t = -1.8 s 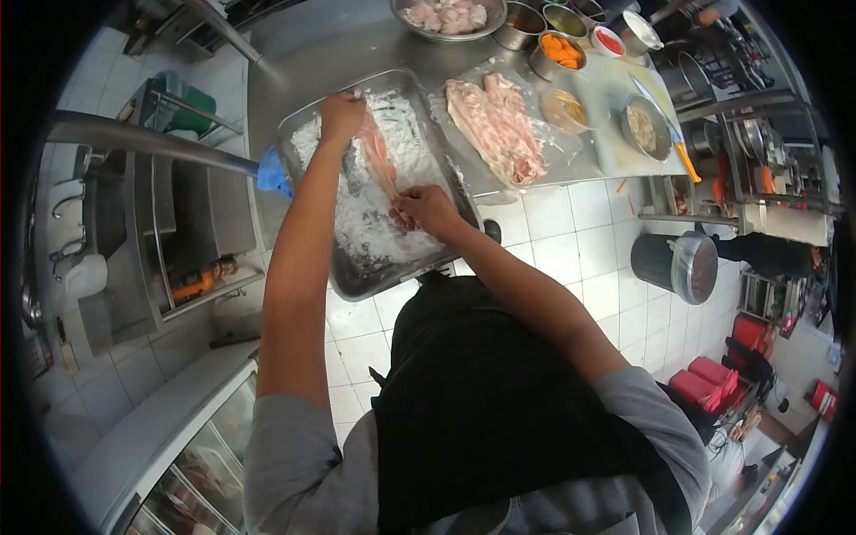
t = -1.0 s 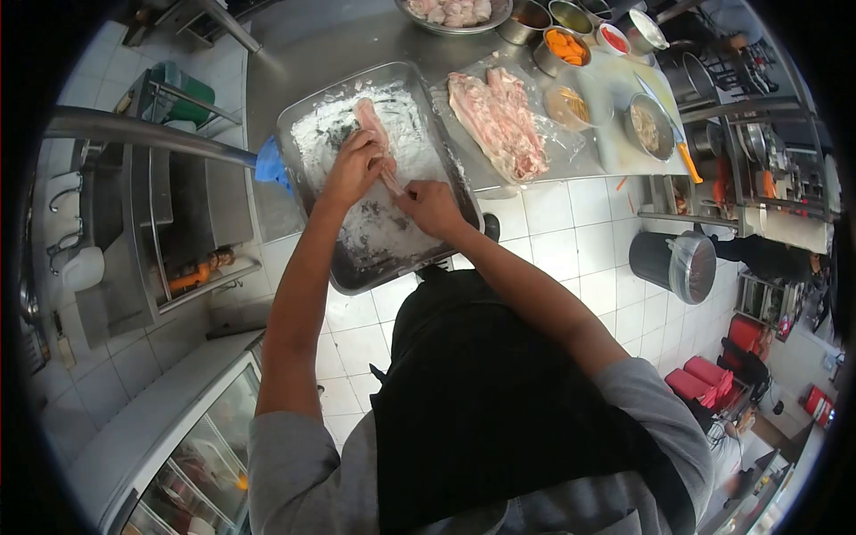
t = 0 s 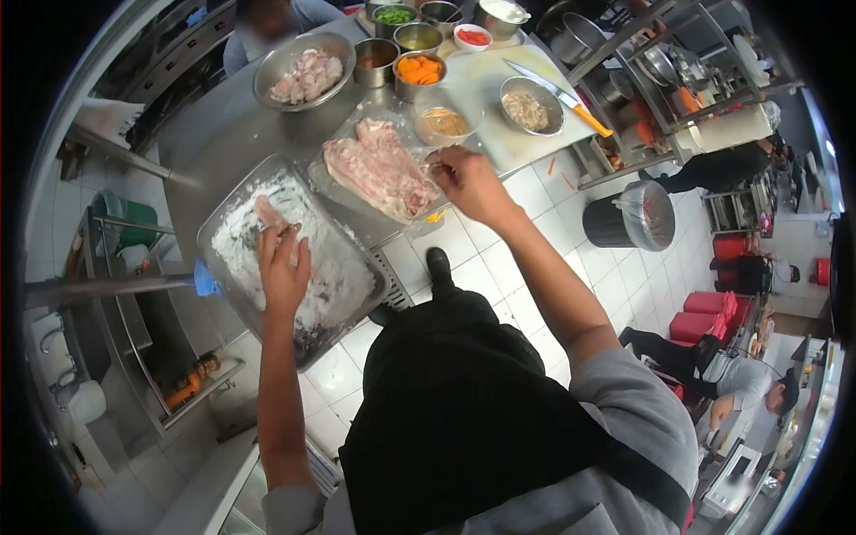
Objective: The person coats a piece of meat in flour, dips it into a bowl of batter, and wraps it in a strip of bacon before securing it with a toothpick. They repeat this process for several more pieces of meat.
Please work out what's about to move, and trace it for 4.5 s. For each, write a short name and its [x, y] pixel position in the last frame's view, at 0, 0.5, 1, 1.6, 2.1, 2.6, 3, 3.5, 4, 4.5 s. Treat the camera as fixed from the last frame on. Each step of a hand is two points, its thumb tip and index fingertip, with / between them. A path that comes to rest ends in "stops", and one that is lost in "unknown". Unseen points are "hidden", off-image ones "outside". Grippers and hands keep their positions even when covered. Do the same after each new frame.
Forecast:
left hand: [302, 238]/[297, 223] [383, 190]/[382, 174] [465, 151]/[466, 138] [535, 134]/[527, 131] [530, 139]/[526, 127] [526, 133]/[522, 129] [527, 133]/[525, 131] [525, 135]/[528, 129] [523, 133]/[525, 127] [521, 133]/[521, 128]
right hand: [442, 171]/[434, 162] [474, 136]/[466, 129] [537, 106]/[533, 98] [520, 103]/[525, 96] [526, 106]/[518, 97] [524, 100]/[525, 90] [516, 121]/[510, 115] [525, 123]/[520, 110] [544, 106]/[533, 97] [534, 126]/[521, 113]

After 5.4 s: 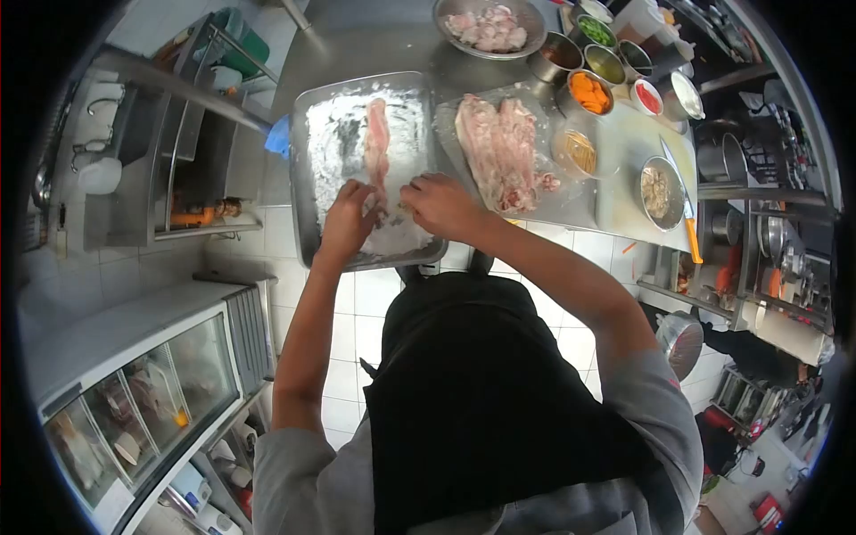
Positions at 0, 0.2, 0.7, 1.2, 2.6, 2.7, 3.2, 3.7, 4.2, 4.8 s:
pink bacon strip: [377, 154] [373, 152] [374, 147] [371, 145] [374, 136] [374, 136] [374, 132] [374, 136] [374, 127] [374, 126]
battered meat piece: [404, 206] [396, 205] [392, 180] [371, 178] hidden hidden hidden [371, 164] hidden hidden
left hand: [378, 206]/[374, 188] [384, 207]/[374, 187] [375, 198]/[381, 171] [367, 180]/[368, 173] [370, 174]/[374, 169] [368, 167]/[372, 162] [365, 171]/[370, 155] [365, 163]/[372, 152] [369, 154]/[374, 138] [369, 146]/[374, 126]
right hand: [415, 207]/[410, 201] [408, 208]/[406, 203] [402, 184]/[402, 177] [380, 185]/[374, 174] [380, 172]/[380, 164] [380, 173]/[378, 165] [375, 162]/[377, 154] [379, 171]/[378, 151] [379, 148]/[385, 138] [383, 145]/[384, 134]

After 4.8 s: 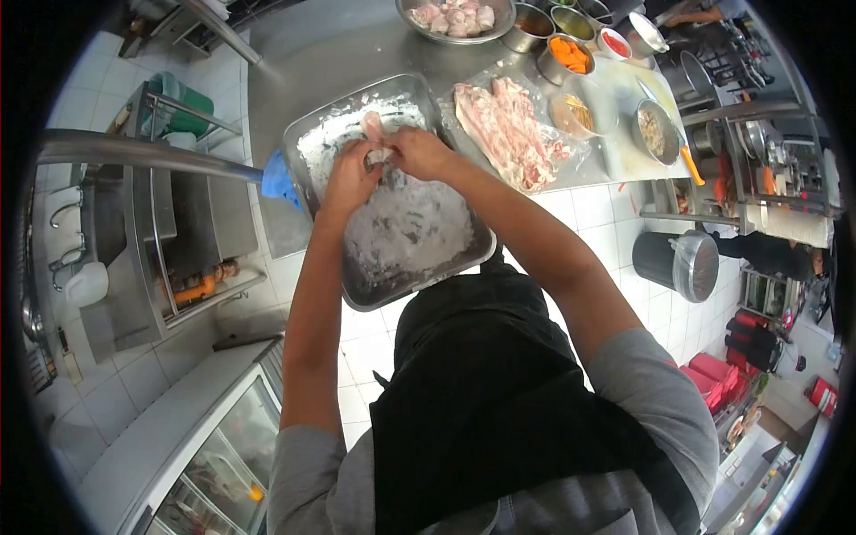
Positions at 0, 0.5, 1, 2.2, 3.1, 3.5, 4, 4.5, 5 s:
pink bacon strip: [376, 140] [384, 156] [383, 174] [386, 164] [383, 168] [387, 165] [400, 178] [396, 179] [426, 164]
left hand: [381, 162]/[380, 140] [379, 172]/[379, 159] [379, 184]/[377, 165] [380, 176]/[379, 156] [379, 171]/[380, 150] [371, 162]/[366, 141] [393, 184]/[387, 158] [394, 171]/[397, 155] [436, 161]/[437, 140]
right hand: [391, 157]/[388, 145] [399, 179]/[389, 152] [390, 178]/[387, 161] [400, 173]/[386, 153] [398, 175]/[389, 152] [389, 159]/[392, 153] [417, 161]/[404, 177] [583, 107]/[579, 100] [568, 112]/[571, 108]

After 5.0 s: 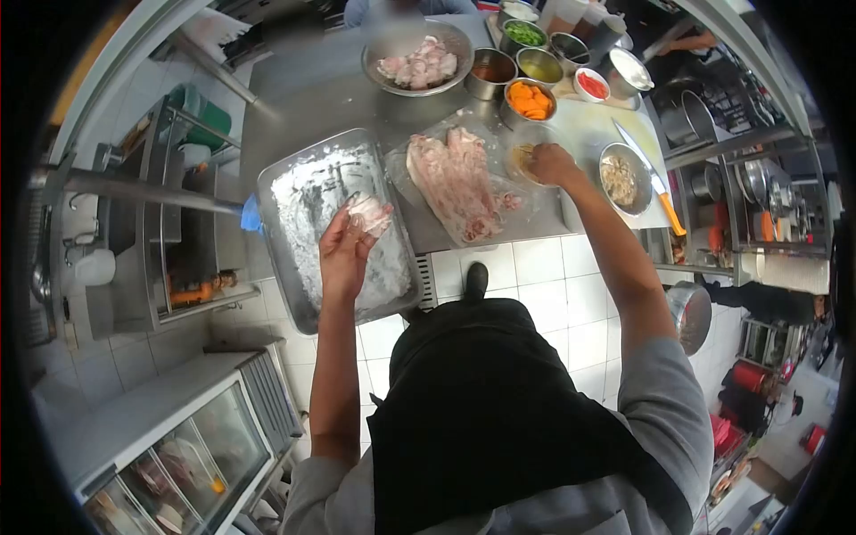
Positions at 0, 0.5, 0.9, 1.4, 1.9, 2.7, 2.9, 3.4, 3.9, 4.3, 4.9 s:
pink bacon strip: [368, 214] [354, 215] [334, 223] [320, 234] [333, 232] [377, 202] [373, 123] [422, 67] stops
wooden toothpick: hidden [484, 165] [332, 247] [310, 254] [327, 246] hidden hidden hidden hidden hidden hidden
left hand: [358, 217]/[363, 197] [341, 224]/[335, 199] [315, 242]/[307, 219] [302, 248]/[296, 228] [320, 245]/[314, 227] [373, 213]/[369, 194] [376, 126]/[374, 111] [453, 185]/[462, 178] [445, 210]/[453, 205] [445, 217]/[450, 200] [445, 196]/[442, 192]
right hand: [529, 161]/[535, 156] [487, 172]/[484, 158] [340, 251]/[337, 240] [321, 261]/[320, 255] [335, 254]/[333, 250] [402, 222]/[403, 211] [473, 212]/[477, 199] [488, 227]/[486, 218] [474, 230]/[478, 221] [472, 232]/[481, 224] [481, 227]/[486, 217]

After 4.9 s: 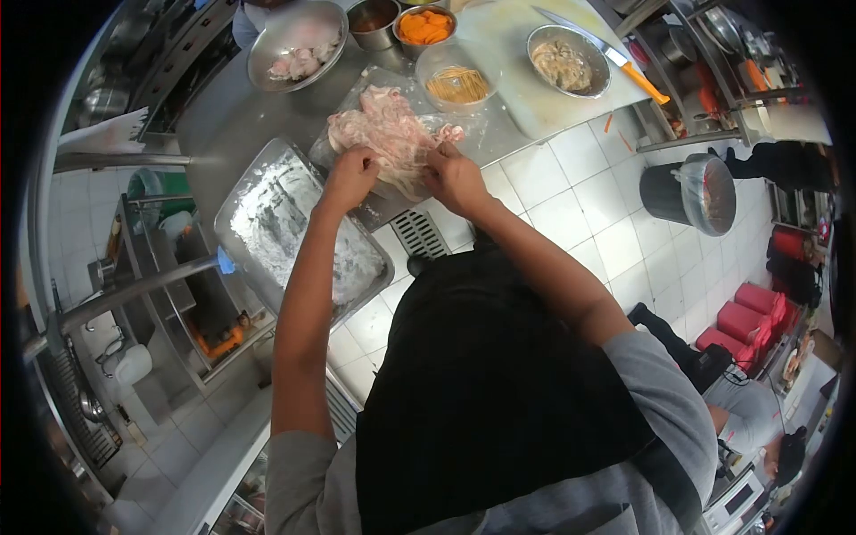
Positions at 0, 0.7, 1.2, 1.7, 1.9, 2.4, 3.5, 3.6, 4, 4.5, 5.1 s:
pale bacon strip: [391, 167] [368, 161] [373, 170] [351, 153] [333, 141] [261, 210] [300, 230] stops
left hand: [376, 161]/[372, 158] [364, 157]/[360, 157] [354, 159]/[350, 140] [300, 122]/[301, 106] [262, 103]/[264, 87] [231, 234]/[230, 215] [350, 272]/[345, 262] [354, 256]/[349, 244] [422, 144]/[422, 127] [445, 130]/[448, 125] [437, 106]/[439, 91]
right hand: [426, 174]/[427, 163] [388, 174]/[392, 159] [352, 142]/[359, 134] [370, 159]/[367, 151] [357, 142]/[355, 131] [272, 163]/[275, 179] [416, 142]/[414, 132] [452, 136]/[453, 128] [464, 135]/[469, 132] [465, 133]/[467, 125] [568, 68]/[566, 57]

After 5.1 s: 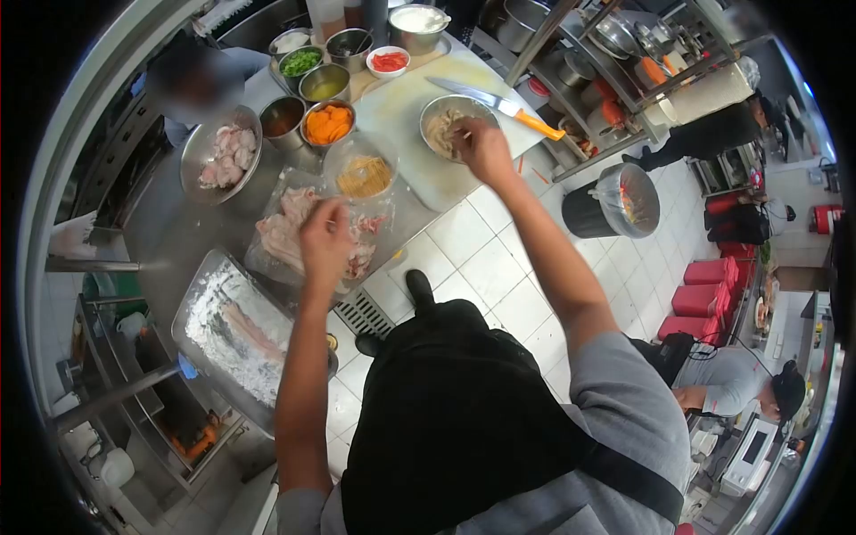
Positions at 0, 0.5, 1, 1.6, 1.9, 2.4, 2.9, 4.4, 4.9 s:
pale bacon strip: [251, 333] [251, 333] [251, 333] [246, 331] [246, 340] [243, 334] [240, 334] [233, 333] [233, 325]
battered meat piece: hidden hidden [315, 305] [304, 358] [264, 354] [262, 348] [263, 350] [254, 353] hidden
left hand: [345, 208]/[344, 193] [452, 163]/[443, 153] [275, 332]/[266, 325] [282, 358]/[269, 344] [279, 369]/[272, 360] [262, 358]/[257, 351] [267, 360]/[260, 349] [253, 354]/[250, 342] [250, 351]/[241, 340]
right hand: [457, 139]/[455, 129] [458, 132]/[454, 116] [328, 298]/[306, 297] [305, 356]/[300, 350] [270, 350]/[261, 342] [272, 351]/[266, 346] [267, 345]/[262, 340] [261, 353]/[251, 345] [255, 334]/[253, 327]

